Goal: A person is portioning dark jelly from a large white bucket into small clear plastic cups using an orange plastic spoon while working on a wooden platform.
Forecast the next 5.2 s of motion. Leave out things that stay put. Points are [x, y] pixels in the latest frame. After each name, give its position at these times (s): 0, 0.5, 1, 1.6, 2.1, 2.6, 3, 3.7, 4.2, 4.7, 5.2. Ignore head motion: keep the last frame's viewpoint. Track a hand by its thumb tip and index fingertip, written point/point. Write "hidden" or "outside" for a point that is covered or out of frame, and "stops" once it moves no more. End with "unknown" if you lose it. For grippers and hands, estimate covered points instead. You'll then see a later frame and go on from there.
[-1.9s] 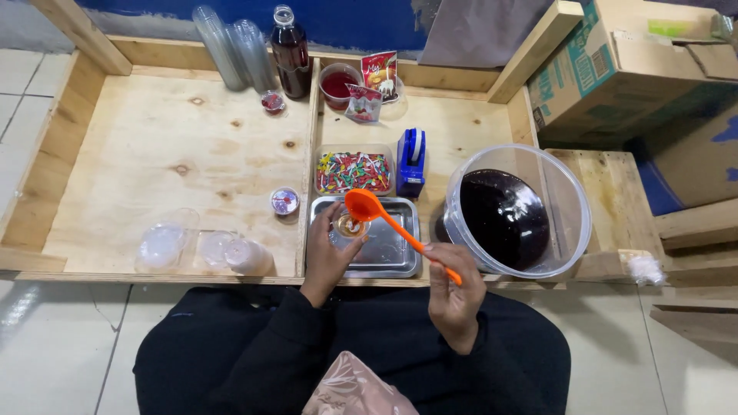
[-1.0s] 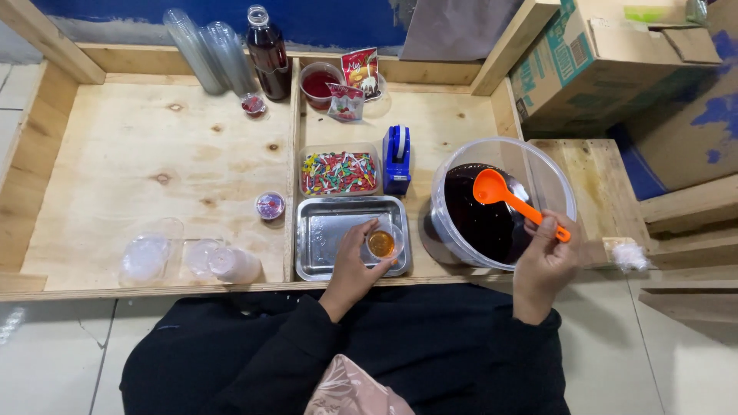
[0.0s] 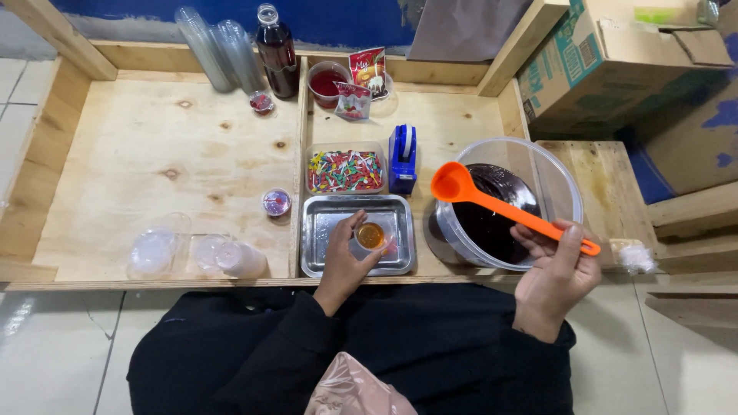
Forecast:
orange plastic spoon: [507, 210] [382, 223] [476, 196] [512, 206] [524, 208] [453, 212] [379, 229] [520, 209] [524, 213] [489, 208] [378, 230]
small clear plastic cup: [370, 235] [337, 223] [354, 225] [384, 246] [378, 242] [347, 226] [338, 224] [386, 243] [386, 244] [357, 229] [339, 222]
left hand: [384, 253]/[363, 213] [354, 239]/[326, 200] [371, 242]/[343, 202] [397, 266]/[380, 222] [392, 260]/[373, 217] [363, 242]/[335, 206] [352, 239]/[325, 203] [399, 263]/[381, 219] [398, 263]/[381, 220] [369, 245]/[345, 208] [352, 238]/[324, 203]
right hand: [575, 226]/[561, 221] [414, 255]/[409, 248] [532, 229]/[517, 220] [535, 209]/[531, 209] [572, 219]/[562, 214] [518, 234]/[500, 228] [397, 268]/[400, 256] [550, 220]/[547, 217] [562, 222]/[558, 217] [556, 231]/[545, 225] [397, 267]/[399, 258]

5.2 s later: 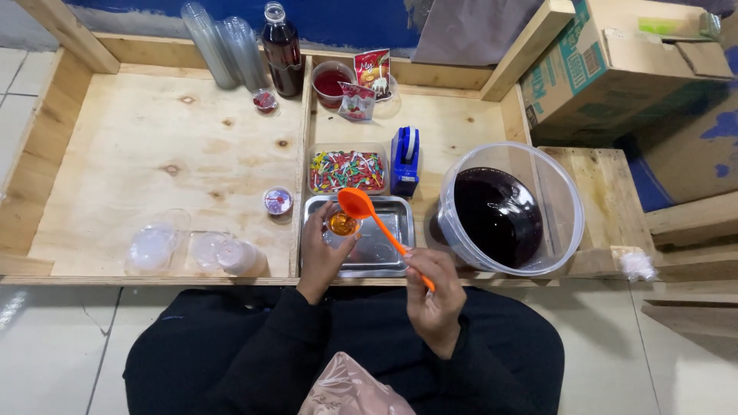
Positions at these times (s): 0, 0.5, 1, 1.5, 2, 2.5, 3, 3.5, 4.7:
orange plastic spoon: [385, 231] [504, 205] [512, 215] [543, 215] [448, 218] [384, 232] [528, 211] [514, 220] [377, 233]
small clear plastic cup: [343, 222] [363, 228] [389, 248] [377, 241] [346, 225] [340, 222] [381, 239] [390, 245] [338, 222]
left hand: [355, 238]/[329, 203] [378, 246]/[353, 205] [401, 269]/[384, 226] [389, 259]/[371, 220] [360, 241]/[334, 206] [356, 237]/[329, 202] [397, 257]/[378, 214] [402, 266]/[386, 223] [353, 236]/[324, 201]
right hand: [403, 268]/[406, 259] [549, 239]/[540, 232] [535, 219]/[532, 218] [587, 231]/[586, 231] [501, 245]/[496, 238] [399, 273]/[405, 264] [569, 236]/[560, 232] [539, 221]/[539, 224] [394, 272]/[398, 265]

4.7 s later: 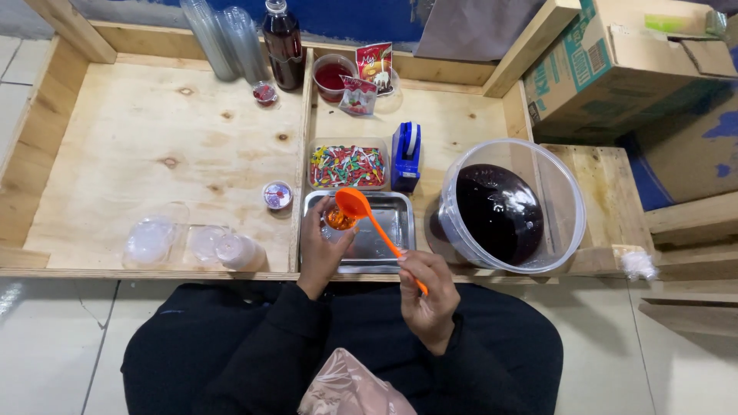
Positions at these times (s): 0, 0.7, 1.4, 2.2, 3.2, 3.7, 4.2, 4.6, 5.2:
orange plastic spoon: [381, 231] [534, 213] [530, 219] [416, 223] [528, 214] [526, 215] [498, 215] [402, 228] [504, 205]
small clear plastic cup: [340, 218] [384, 238] [387, 241] [343, 220] [388, 244] [392, 247] [366, 229] [349, 221] [366, 228]
left hand: [355, 233]/[326, 197] [399, 256]/[378, 215] [399, 260]/[382, 219] [357, 234]/[331, 199] [401, 263]/[383, 219] [401, 266]/[385, 224] [377, 246]/[358, 208] [363, 236]/[338, 201] [381, 245]/[357, 205]
right hand: [397, 270]/[402, 263] [569, 230]/[566, 227] [568, 229]/[560, 228] [457, 253]/[452, 247] [565, 228]/[561, 225] [563, 226]/[559, 228] [561, 241]/[553, 235] [427, 262]/[430, 257] [547, 243]/[540, 235]

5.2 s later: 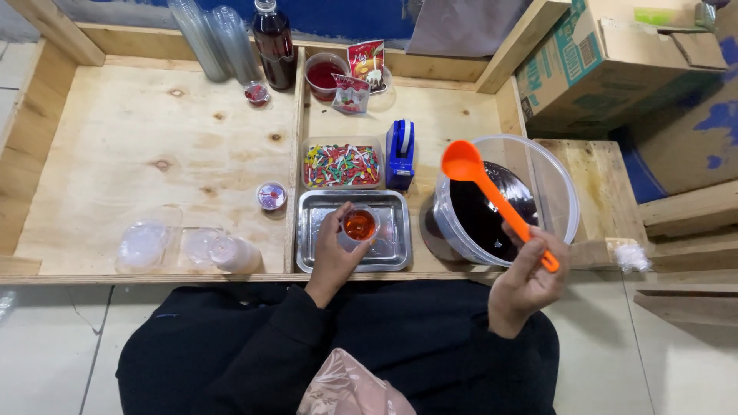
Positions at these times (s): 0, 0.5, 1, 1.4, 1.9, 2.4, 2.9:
orange plastic spoon: [496, 198] [508, 209] [528, 209] [487, 214] [391, 227] [437, 212] [517, 208]
small clear plastic cup: [360, 225] [385, 243] [378, 237] [358, 226] [343, 220] [352, 221] [378, 236]
left hand: [376, 242]/[350, 202] [396, 263]/[379, 219] [391, 255]/[372, 215] [371, 243]/[348, 206] [356, 236]/[330, 201] [368, 240]/[341, 201] [392, 255]/[371, 214]
right hand: [540, 235]/[533, 228] [531, 215]/[529, 216] [589, 229]/[577, 226] [552, 237]/[540, 232] [414, 258]/[418, 252] [494, 241]/[483, 235] [542, 217]/[541, 221]

